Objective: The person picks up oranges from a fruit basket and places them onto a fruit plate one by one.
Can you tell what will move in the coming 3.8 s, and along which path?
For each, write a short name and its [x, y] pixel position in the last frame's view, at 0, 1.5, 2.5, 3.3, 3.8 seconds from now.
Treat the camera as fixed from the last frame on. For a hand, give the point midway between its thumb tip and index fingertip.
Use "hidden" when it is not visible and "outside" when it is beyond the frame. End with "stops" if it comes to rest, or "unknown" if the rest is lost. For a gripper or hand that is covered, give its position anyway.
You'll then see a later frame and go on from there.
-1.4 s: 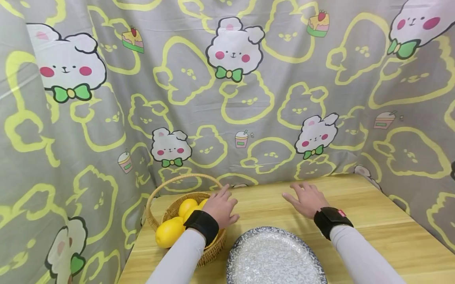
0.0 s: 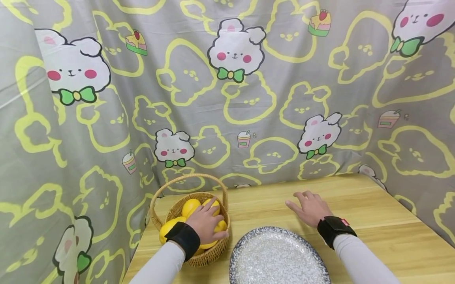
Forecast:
right hand: [296, 200] [300, 226] [298, 233] [295, 235] [297, 236]

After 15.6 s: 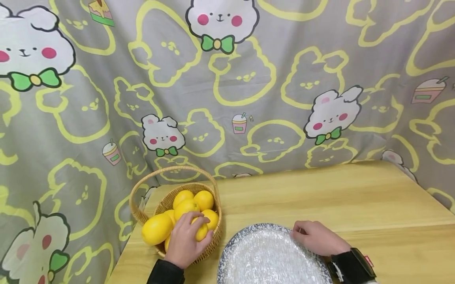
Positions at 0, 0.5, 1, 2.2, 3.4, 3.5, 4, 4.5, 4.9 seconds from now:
yellow-orange citrus fruit: [195, 230] [195, 229] [195, 229] [227, 255] [236, 270] [236, 269] [241, 271] stops
left hand: [214, 227] [214, 228] [213, 228] [249, 258] [256, 273] [257, 272] [264, 278] stops

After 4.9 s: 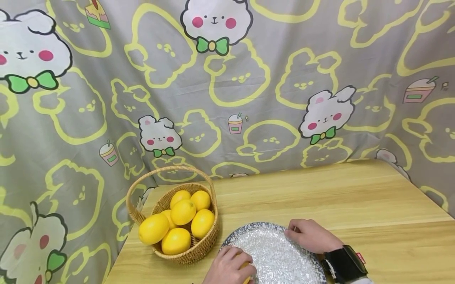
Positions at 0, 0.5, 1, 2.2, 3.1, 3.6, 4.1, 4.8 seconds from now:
left hand: [259, 277] [262, 281] [262, 280] [264, 276] [237, 251] [220, 238] [209, 233] [204, 230]

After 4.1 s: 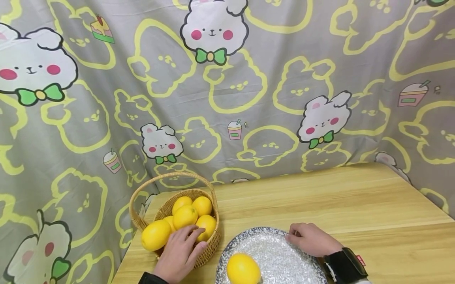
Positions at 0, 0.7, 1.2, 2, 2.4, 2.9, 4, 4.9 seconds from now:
left hand: [210, 238] [205, 235] [184, 226] [176, 228] stops

